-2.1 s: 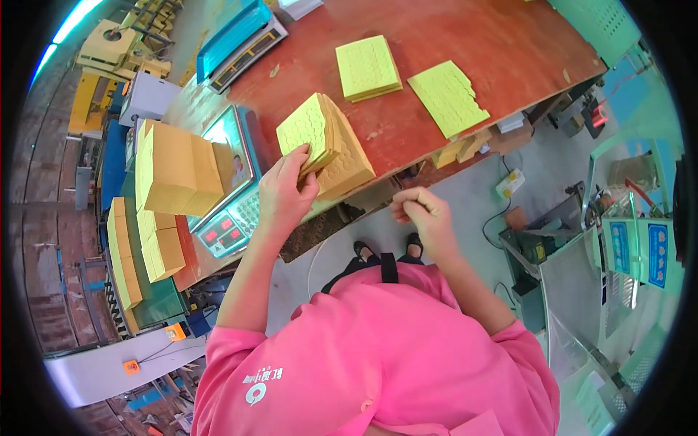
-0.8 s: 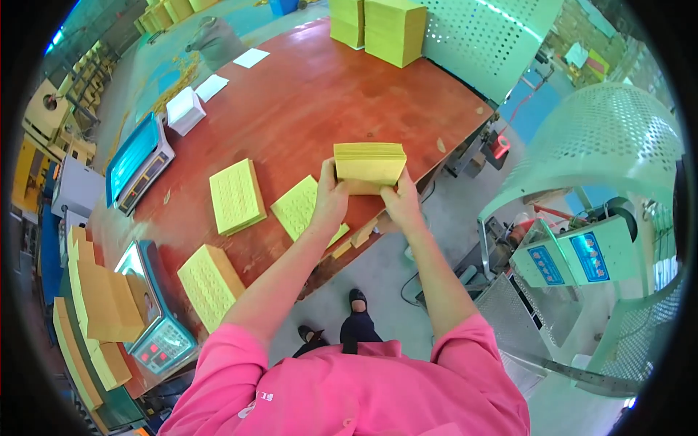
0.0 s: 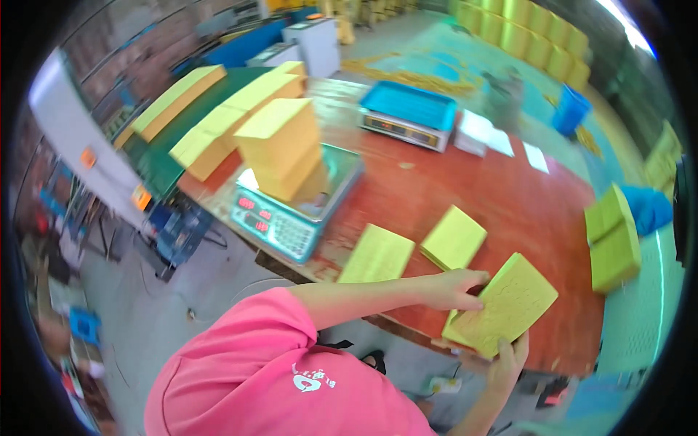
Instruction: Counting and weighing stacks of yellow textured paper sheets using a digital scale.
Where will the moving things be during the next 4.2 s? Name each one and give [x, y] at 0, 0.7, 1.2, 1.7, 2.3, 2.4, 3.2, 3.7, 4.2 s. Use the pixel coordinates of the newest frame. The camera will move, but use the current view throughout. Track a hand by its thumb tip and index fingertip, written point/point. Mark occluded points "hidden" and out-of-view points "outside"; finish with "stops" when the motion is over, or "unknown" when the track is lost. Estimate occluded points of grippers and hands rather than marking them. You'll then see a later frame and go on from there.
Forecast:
thick bundle of yellow sheets: [505, 304] [222, 209] [265, 82] [291, 113] [299, 117] [298, 118] [291, 116] stops
left hand: [477, 310]/[488, 291] [211, 212]/[225, 199] [225, 83]/[248, 93] [266, 109]/[271, 116] [266, 111]/[272, 117] [265, 115]/[273, 120] [258, 128]/[273, 123] [223, 190]/[228, 191] [222, 184]/[227, 184]
right hand: [504, 339]/[518, 313] [223, 209]/[224, 179] [283, 70]/[290, 78] [303, 108]/[310, 119] [303, 113]/[311, 124] [302, 111]/[310, 123] [302, 111]/[315, 124] [349, 175]/[350, 174] [331, 170]/[330, 167]

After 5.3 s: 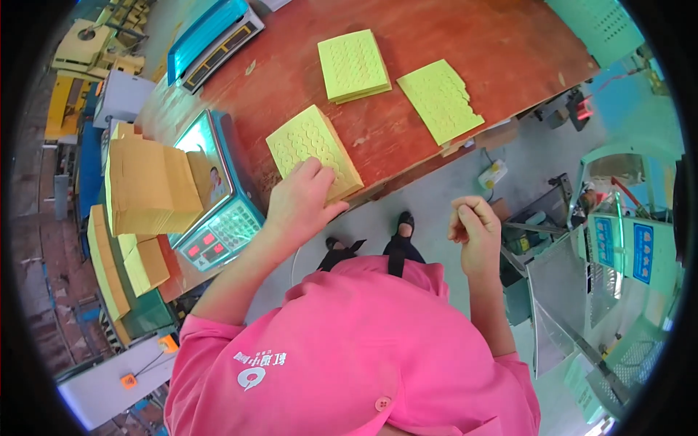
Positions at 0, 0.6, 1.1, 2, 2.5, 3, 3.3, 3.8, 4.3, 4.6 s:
small bundle of yellow sheets: [311, 147] [303, 146] [298, 160] [93, 211] [114, 175] [114, 178] [116, 177] [117, 187] stops
left hand: [337, 199]/[325, 181] [321, 193]/[318, 184] [317, 186]/[300, 171] [85, 236]/[92, 218] [106, 189]/[118, 193] [107, 187]/[119, 192] [111, 186]/[123, 191] [107, 194]/[124, 194] [125, 209]/[138, 207] [124, 206]/[137, 204]
right hand: [463, 207]/[454, 206] [419, 182]/[411, 185] [351, 168]/[336, 149] [93, 197]/[95, 174] [108, 155]/[115, 134] [111, 151]/[119, 132] [117, 146]/[124, 121] [115, 134]/[123, 120] [156, 134]/[159, 120] [158, 141]/[160, 125]

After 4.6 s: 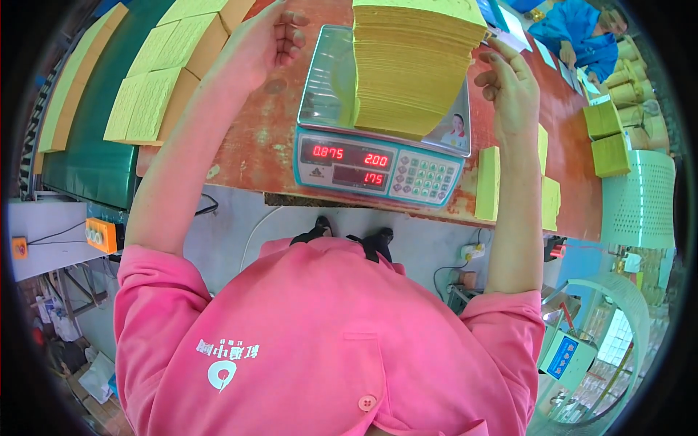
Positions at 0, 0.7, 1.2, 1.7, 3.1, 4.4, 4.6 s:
thin bundle of yellow sheets: hidden [520, 189] [513, 183] [534, 175] outside hidden hidden
left hand: [283, 4]/[301, 24] [495, 225]/[499, 218] [498, 214]/[503, 210] [531, 230]/[545, 210] outside outside outside
right hand: [493, 57]/[488, 43] [554, 230]/[559, 220] [539, 263]/[543, 254] [530, 216]/[531, 197] outside [498, 16]/[494, 1] [492, 21]/[487, 8]

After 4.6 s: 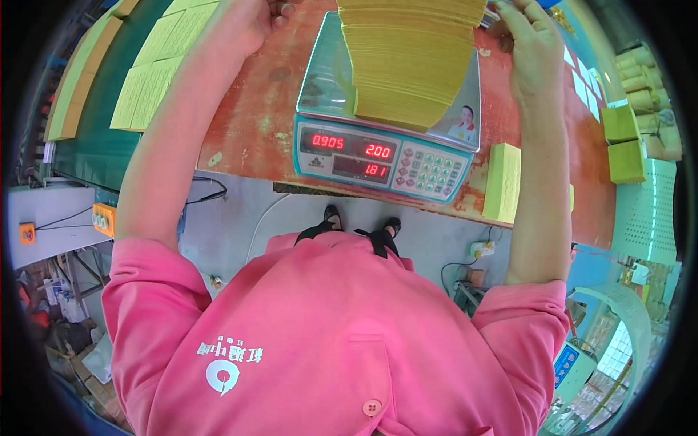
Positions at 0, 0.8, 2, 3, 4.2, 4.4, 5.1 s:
tall stack of yellow paper: [409, 57] [390, 19] [556, 167] [588, 181] [591, 181] stops
left hand: outside outside [541, 104]/[536, 108] [598, 150]/[588, 153] [597, 168]/[592, 145] [589, 172]/[595, 141] [587, 166]/[590, 142]
right hand: [503, 6]/outside [439, 6]/[419, 6] [584, 212]/[577, 192] [607, 211]/[597, 202] [608, 206]/[601, 199] [610, 213]/[609, 202] [604, 216]/[602, 208]

